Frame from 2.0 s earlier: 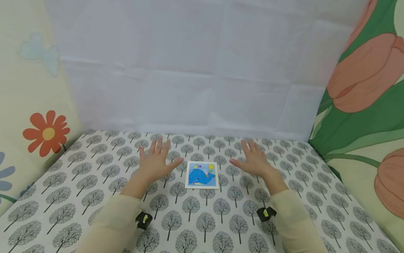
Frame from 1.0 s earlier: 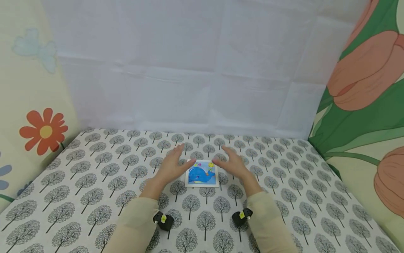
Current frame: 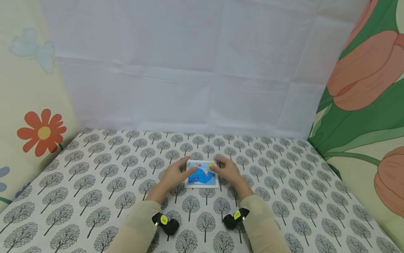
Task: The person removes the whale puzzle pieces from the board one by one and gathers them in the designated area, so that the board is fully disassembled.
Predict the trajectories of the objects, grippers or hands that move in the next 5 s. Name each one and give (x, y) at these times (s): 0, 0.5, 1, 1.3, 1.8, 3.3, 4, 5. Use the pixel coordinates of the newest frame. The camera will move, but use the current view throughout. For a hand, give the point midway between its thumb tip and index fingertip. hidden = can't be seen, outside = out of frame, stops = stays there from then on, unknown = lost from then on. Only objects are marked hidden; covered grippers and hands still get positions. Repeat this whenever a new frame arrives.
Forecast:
left hand: (180, 161) (181, 165) (181, 170) stops

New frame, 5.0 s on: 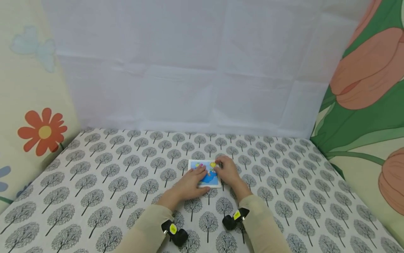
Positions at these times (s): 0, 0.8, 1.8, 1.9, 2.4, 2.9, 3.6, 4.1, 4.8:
puzzle piece with yellow sun: (213, 165) (213, 164) (222, 159) (226, 159) (239, 159) (248, 158) (255, 157) (257, 158) (258, 158)
right hand: (202, 164) (202, 161) (211, 156) (215, 156) (228, 156) (237, 154) (244, 153) (246, 154) (248, 154)

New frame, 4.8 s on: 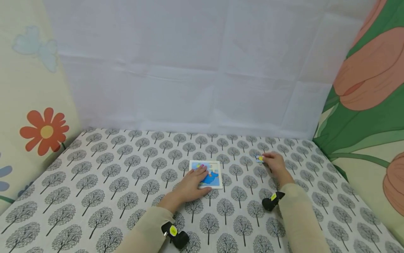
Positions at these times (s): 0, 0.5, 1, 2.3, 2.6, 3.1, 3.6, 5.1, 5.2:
right hand: (249, 155) (250, 155) (250, 154) (233, 150) (224, 151) (208, 155) (201, 161) (198, 165) (198, 165)

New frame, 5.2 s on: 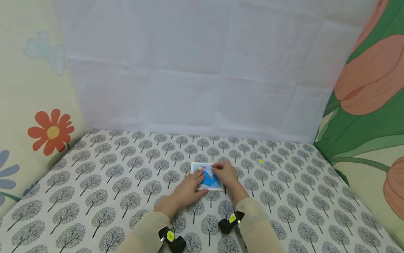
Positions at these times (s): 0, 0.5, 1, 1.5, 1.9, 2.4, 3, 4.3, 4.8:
puzzle piece with pink and purple spots: (206, 168) (207, 168) (207, 168) (209, 166) (214, 163) (228, 158) (244, 156) (249, 160) (249, 160)
right hand: (199, 167) (199, 166) (199, 166) (202, 164) (206, 161) (220, 156) (236, 154) (240, 158) (240, 158)

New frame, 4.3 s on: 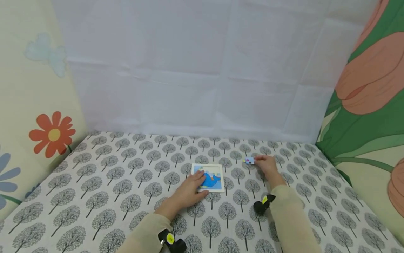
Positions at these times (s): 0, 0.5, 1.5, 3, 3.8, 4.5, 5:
right hand: (241, 158) (241, 158) (243, 157) (224, 156) (200, 159) (193, 162) (191, 165)

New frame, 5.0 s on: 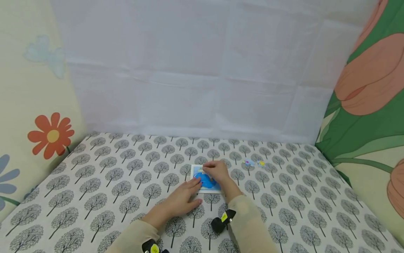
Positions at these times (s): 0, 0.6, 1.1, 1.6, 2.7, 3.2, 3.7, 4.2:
light blue corner puzzle piece: (198, 170) (198, 170) (197, 170) (198, 170) (198, 170) (198, 168) (204, 164) (213, 161)
right hand: (190, 166) (190, 167) (189, 167) (190, 166) (188, 165) (189, 163) (193, 159) (203, 156)

